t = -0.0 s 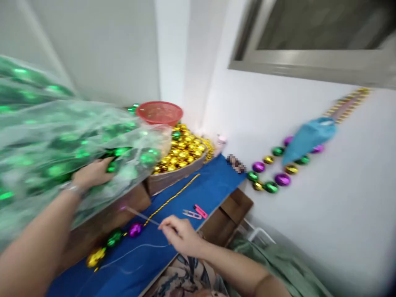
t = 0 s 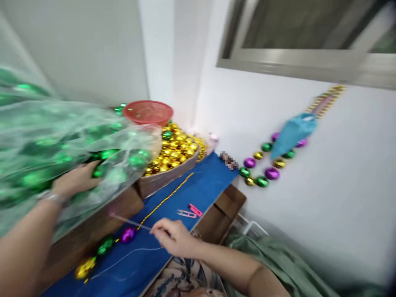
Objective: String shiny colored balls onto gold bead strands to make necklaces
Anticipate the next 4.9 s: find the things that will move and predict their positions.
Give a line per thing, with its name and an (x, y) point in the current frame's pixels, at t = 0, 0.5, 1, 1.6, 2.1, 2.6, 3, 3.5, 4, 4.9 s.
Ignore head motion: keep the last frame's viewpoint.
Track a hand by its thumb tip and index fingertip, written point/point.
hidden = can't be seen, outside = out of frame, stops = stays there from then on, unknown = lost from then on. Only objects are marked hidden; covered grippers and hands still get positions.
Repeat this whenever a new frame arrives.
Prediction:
long needle with white thread: (132, 222) (132, 228) (128, 239) (142, 226) (138, 247) (109, 278) outside outside outside outside
right hand: (158, 233)/(152, 235) (157, 241)/(150, 239) (154, 246)/(149, 247) (162, 236)/(158, 237) (160, 253)/(160, 247) (140, 277)/(142, 270) outside (136, 287)/(129, 293) (133, 285)/(126, 292) (135, 284)/(131, 286)

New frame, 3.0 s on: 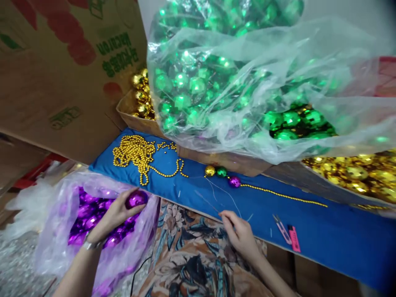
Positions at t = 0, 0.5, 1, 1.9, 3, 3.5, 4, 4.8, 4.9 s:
long needle with white thread: (215, 198) (225, 208) (224, 206) (221, 207) (226, 210) (228, 210) (234, 212) (210, 190) (211, 187)
large purple faceted ball: (137, 200) (201, 186) (202, 186) (200, 187) (219, 198) (221, 198) (226, 203) (224, 202) (223, 199)
left hand: (143, 205)/(140, 189) (203, 189)/(198, 171) (206, 190)/(197, 172) (206, 197)/(195, 174) (217, 207)/(210, 182) (218, 207)/(207, 186) (224, 215)/(215, 186) (177, 155)/(176, 157) (184, 161)/(184, 163)
right hand: (224, 218)/(219, 216) (246, 229)/(238, 224) (245, 225)/(238, 221) (241, 223)/(236, 219) (237, 218)/(230, 217) (238, 219)/(231, 216) (238, 218)/(232, 217) (238, 216)/(231, 215) (237, 214)/(230, 213)

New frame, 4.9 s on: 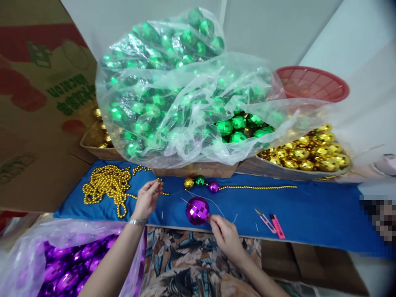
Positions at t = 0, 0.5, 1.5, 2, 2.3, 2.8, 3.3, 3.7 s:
long needle with white thread: (186, 201) (186, 202) (204, 198) (253, 208) (332, 210) (250, 190) (228, 195) (220, 198)
large purple faceted ball: (197, 210) (197, 210) (211, 213) (210, 205) (209, 200) (205, 196) stops
small gold spacer bead: (159, 181) (180, 196) hidden hidden hidden hidden hidden hidden
left hand: (158, 181)/(160, 182) (180, 196)/(181, 193) (200, 204)/(197, 192) unknown
right hand: (213, 222)/(208, 223) (214, 221)/(209, 221) (212, 207)/(207, 205) (269, 213)/(251, 206) (339, 212)/(314, 202) (263, 209)/(251, 203) (246, 213)/(236, 207) (239, 213)/(228, 209)

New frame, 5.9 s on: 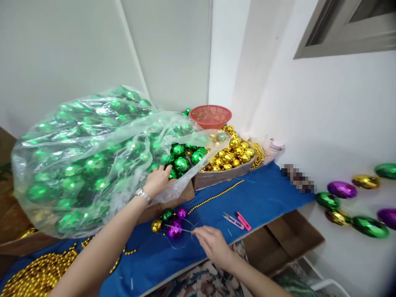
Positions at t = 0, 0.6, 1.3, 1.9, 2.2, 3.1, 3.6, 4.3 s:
long needle with white thread: (180, 229) (181, 224) (182, 234) (188, 242) (188, 246) (156, 240) (156, 242) (159, 241)
large green faceted ball: hidden (153, 206) (162, 225) (174, 243) (176, 250) (170, 245) (168, 247) (172, 245)
small gold spacer bead: hidden hidden hidden hidden hidden (123, 240) (142, 239) (153, 239)
left hand: (174, 177)/(172, 168) (143, 208)/(149, 199) (161, 234)/(151, 215) (174, 252)/(166, 229) (163, 254)/(164, 232) (121, 242)/(123, 240) (141, 240)/(145, 238) (149, 240)/(153, 238)
right hand: (198, 233)/(191, 234) (202, 239)/(193, 236) (196, 240)/(189, 240) (192, 247)/(190, 252) (192, 249)/(194, 262) (184, 248)/(183, 256) (184, 249)/(184, 257) (188, 247)/(186, 251)

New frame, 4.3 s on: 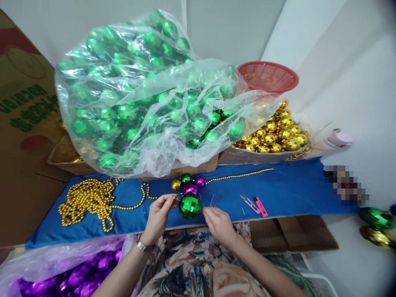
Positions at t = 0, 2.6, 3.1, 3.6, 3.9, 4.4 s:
long needle with white thread: (179, 200) hidden hidden (160, 201) (155, 201) (168, 201)
large green faceted ball: (190, 206) hidden hidden (198, 206) stops
large gold faceted ball: hidden hidden hidden (80, 163) (110, 193) (142, 192)

